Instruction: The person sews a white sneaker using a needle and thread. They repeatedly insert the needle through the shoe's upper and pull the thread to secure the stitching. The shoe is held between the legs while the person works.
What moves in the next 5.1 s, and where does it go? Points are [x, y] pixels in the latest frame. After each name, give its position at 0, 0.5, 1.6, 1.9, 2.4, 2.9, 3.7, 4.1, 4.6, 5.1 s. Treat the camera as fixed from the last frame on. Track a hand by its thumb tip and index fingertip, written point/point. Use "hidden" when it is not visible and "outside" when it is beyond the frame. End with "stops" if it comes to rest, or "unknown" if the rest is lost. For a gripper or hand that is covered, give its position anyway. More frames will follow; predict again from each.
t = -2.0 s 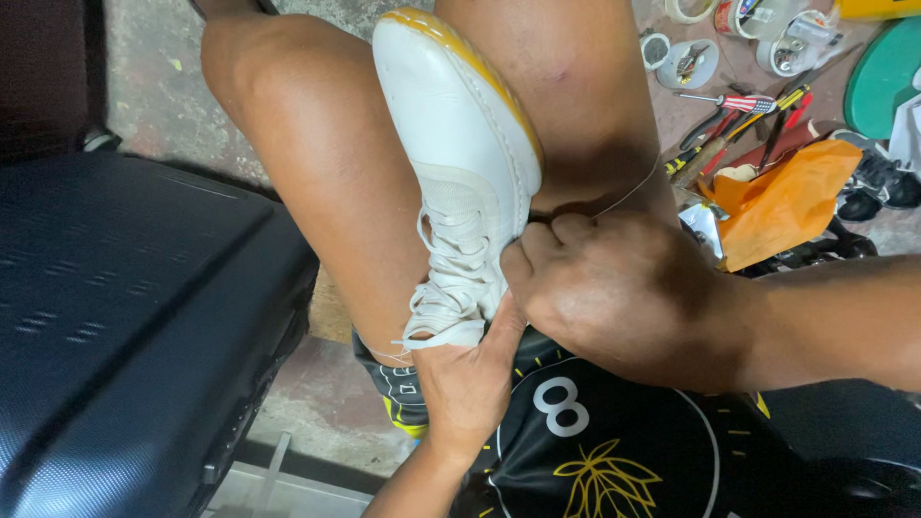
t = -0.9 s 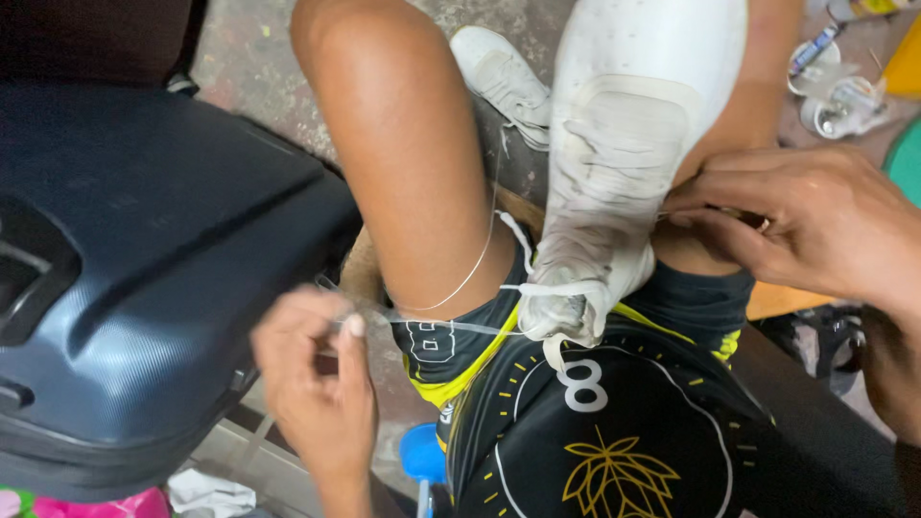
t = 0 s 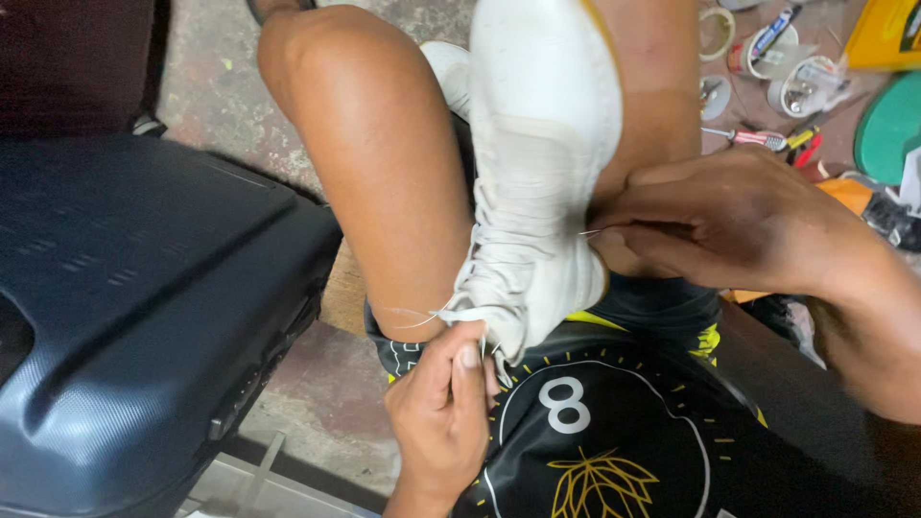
white sneaker with gum sole: [535, 180] [502, 188] [490, 179] [499, 185] [504, 189] [507, 183] stops
sewing awl needle: [593, 232] hidden hidden hidden [578, 237] [586, 244] [581, 239] [578, 237] [593, 241] [588, 249]
white thread: [417, 319] hidden [677, 150] [681, 148] [678, 150] [660, 165] [671, 154] [671, 148] [646, 178] [647, 176]
left hand: [468, 353]/[474, 340] [504, 280]/[497, 268] [512, 279]/[508, 267] [514, 284]/[507, 268] [512, 282]/[503, 267] [514, 285]/[504, 269] [514, 286]/[504, 264] [509, 283]/[499, 266] [513, 286]/[501, 263] [510, 288]/[499, 270]
right hand: [629, 248]/[605, 222] [627, 257]/[609, 236] [601, 263]/[596, 238] [582, 254]/[611, 237] [585, 259]/[624, 237] [621, 251]/[626, 257] [582, 258]/[604, 241] [622, 260]/[611, 238] [657, 271]/[631, 243] [649, 269]/[622, 265]

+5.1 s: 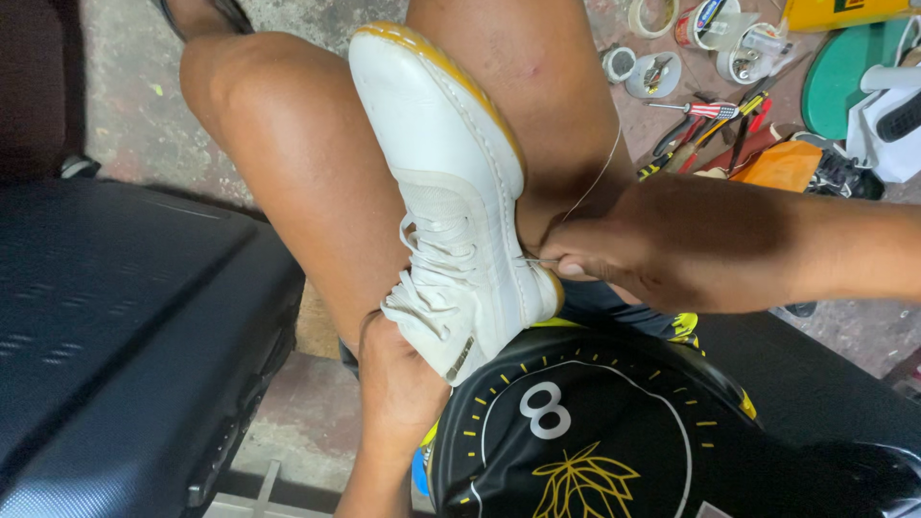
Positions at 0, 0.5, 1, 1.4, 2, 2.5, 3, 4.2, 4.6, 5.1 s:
white sneaker with gum sole: [449, 201] [449, 197] [449, 203] [449, 201] [447, 203] [446, 205] [447, 204] [490, 173] stops
sewing awl needle: [544, 262] [534, 259] [522, 256] [558, 239] [551, 259] [550, 256] [548, 252] [562, 254] [583, 263] [592, 265]
white thread: [593, 184] [610, 157] [609, 157] [584, 192] [584, 189] [603, 157] [569, 208] [550, 244] [637, 132] [648, 155]
left hand: [469, 311]/[459, 292] [472, 307]/[461, 289] [471, 307]/[457, 282] [470, 308]/[457, 284] [468, 311]/[455, 290] [467, 312]/[454, 291] [458, 328]/[448, 305] [492, 303]/[483, 257] [532, 316]/[528, 266] [532, 309]/[542, 266]
right hand: [604, 277]/[579, 273] [532, 277]/[558, 258] [540, 276]/[560, 256] [615, 257]/[588, 241] [594, 278]/[580, 256] [529, 277]/[558, 262] [578, 271]/[572, 227] [581, 277]/[572, 245] [604, 276]/[606, 261] [620, 282]/[629, 267]

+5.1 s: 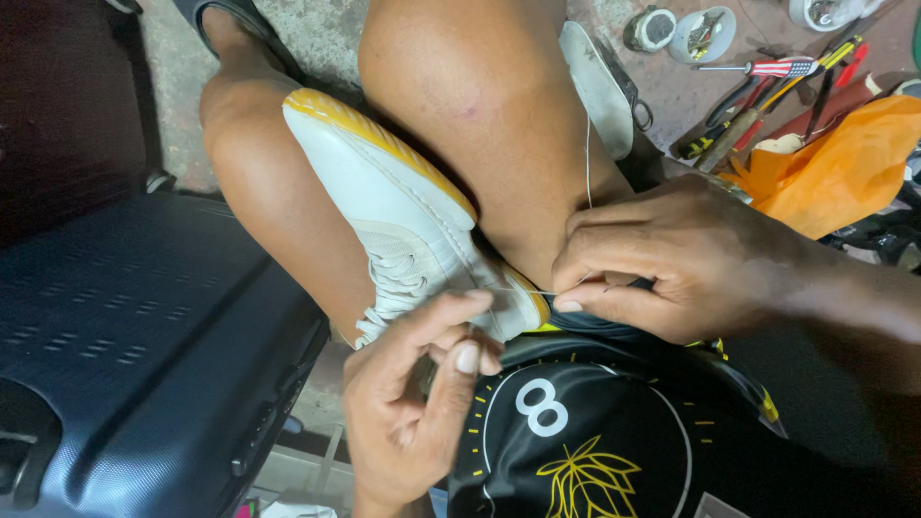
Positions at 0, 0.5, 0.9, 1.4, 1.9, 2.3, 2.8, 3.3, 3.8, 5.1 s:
white sneaker with gum sole: [403, 226] [403, 226] [403, 226] [403, 226] [403, 226] [403, 226] [403, 226] [395, 261] [402, 255] [416, 250]
sewing awl needle: [538, 292] [537, 291] [533, 312] hidden hidden hidden [564, 310] [529, 298] [527, 291] [500, 304]
white thread: [587, 180] [582, 179] [576, 193] [557, 192] [520, 166] [521, 176] [504, 141] [508, 136] [530, 110] [503, 141]
left hand: [472, 339]/[480, 298] [459, 335]/[458, 292] [545, 324]/[473, 230] [570, 343]/[442, 233] [559, 331]/[431, 229] [538, 341]/[457, 257] [414, 387]/[364, 349] [417, 384]/[406, 396] [349, 400]/[365, 432] [434, 381]/[422, 367]
right hand: [566, 308]/[575, 293] [567, 310]/[575, 292] [551, 328]/[553, 306] [728, 56]/[729, 75] [718, 134]/[666, 89] [570, 318]/[531, 265] [548, 369]/[525, 257] [495, 340]/[484, 249] [489, 337]/[480, 248] [534, 302]/[513, 278]

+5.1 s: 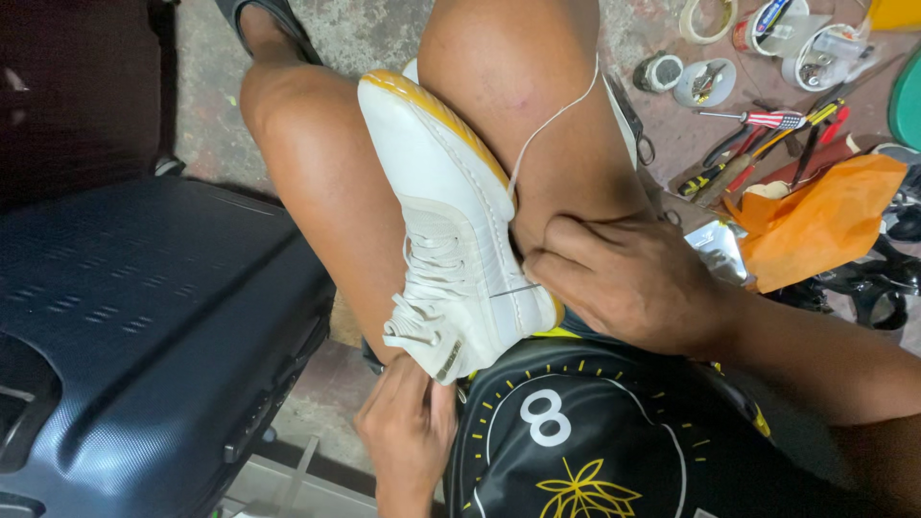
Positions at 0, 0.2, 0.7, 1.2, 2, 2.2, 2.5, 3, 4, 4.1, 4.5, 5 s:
sewing awl needle: [521, 289] [537, 287] [622, 250] [592, 254] [481, 317] [522, 292] [636, 182] [716, 222] [512, 259] [512, 260] [502, 259] hidden
white thread: [535, 137] [522, 160] [573, 218] [562, 320] [468, 286] [500, 279] [548, 216] [582, 218] [603, 201] stops
left hand: [440, 370]/[430, 354] [433, 366]/[427, 350] [328, 402]/[351, 398] [423, 360]/[415, 352] [434, 350]/[407, 389] [427, 356]/[411, 380] [419, 388]/[416, 351] [474, 313]/[471, 281] [489, 300]/[487, 271] [491, 301]/[490, 273] [502, 305]/[491, 282] [495, 354]/[483, 329]
right hand: [555, 290]/[536, 265] [562, 290]/[568, 278] [624, 286]/[627, 273] [562, 287]/[586, 289] [457, 293]/[481, 282] [484, 285]/[505, 274] [598, 217]/[614, 222] [654, 200]/[623, 196] [567, 288]/[524, 256] [573, 288]/[528, 253] [558, 300]/[528, 264] [520, 288]/[509, 281]

